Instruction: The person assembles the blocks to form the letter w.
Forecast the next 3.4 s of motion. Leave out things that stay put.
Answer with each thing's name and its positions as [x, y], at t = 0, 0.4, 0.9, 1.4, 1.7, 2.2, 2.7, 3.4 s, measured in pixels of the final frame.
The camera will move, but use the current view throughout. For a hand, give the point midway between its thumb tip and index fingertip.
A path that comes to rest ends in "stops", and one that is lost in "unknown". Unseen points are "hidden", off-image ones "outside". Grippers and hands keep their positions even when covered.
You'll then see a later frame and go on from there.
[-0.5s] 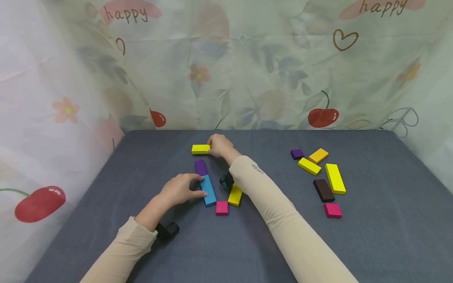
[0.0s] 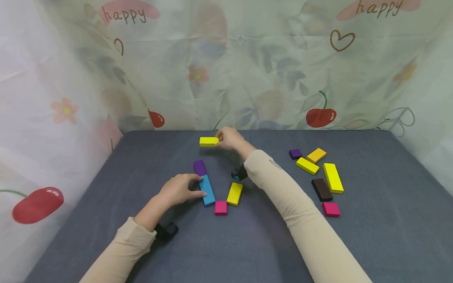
yellow rectangular block: [210, 141] [215, 144] [223, 153] [232, 161] [236, 166] [239, 170] stops
right hand: [216, 141] [222, 144] [230, 152] [239, 159] [243, 163] [245, 167] stops

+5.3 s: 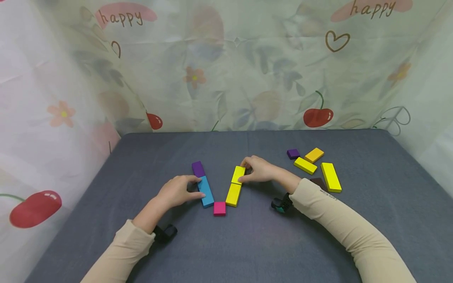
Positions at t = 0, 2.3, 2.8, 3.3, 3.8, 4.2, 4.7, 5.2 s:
right hand: [240, 172] [249, 168] [277, 154] [291, 151] [290, 153] [289, 154] [289, 152] [281, 152]

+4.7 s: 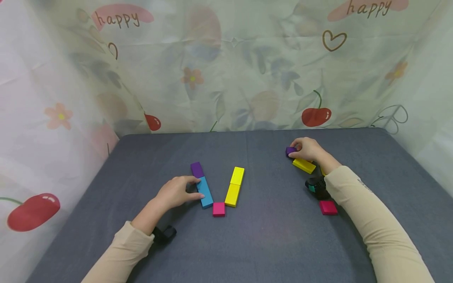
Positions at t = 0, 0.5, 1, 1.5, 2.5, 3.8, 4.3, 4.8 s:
small purple square block: [292, 152] [284, 151] [271, 155] [261, 160] [251, 164] stops
right hand: [288, 152] [279, 152] [268, 156] [258, 160] [249, 164] stops

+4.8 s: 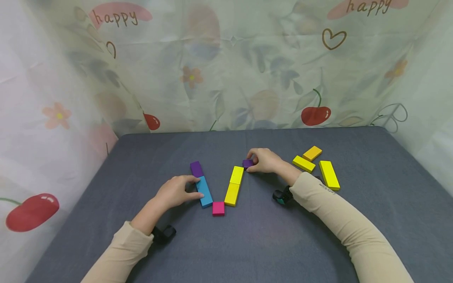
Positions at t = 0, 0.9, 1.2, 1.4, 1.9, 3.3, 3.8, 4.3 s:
yellow rectangular block: [304, 164] [304, 164] [304, 164] [304, 164] [304, 164] [272, 169] [267, 173] [265, 173]
right hand: [247, 164] [288, 158] [301, 161] [305, 164] [307, 166] [276, 173] [271, 176] [269, 177]

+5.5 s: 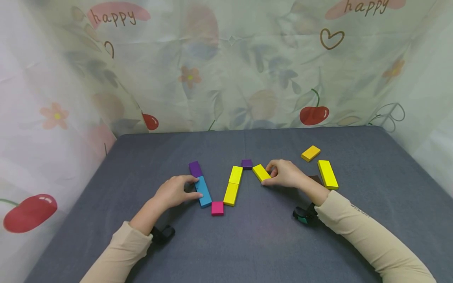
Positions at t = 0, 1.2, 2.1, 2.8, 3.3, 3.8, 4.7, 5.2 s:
right hand: [264, 176] [263, 177] [263, 177] [279, 172] [303, 175] [313, 182] [309, 183] [304, 180]

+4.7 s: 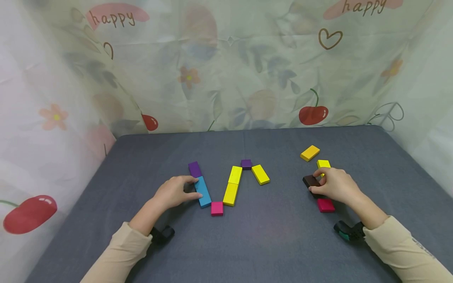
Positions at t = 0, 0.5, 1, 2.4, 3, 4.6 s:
dark brown rectangular block: [313, 186] [306, 181] [295, 184] [273, 192] stops
right hand: [308, 182] [303, 180] [292, 181] [271, 190] [269, 190] [275, 193]

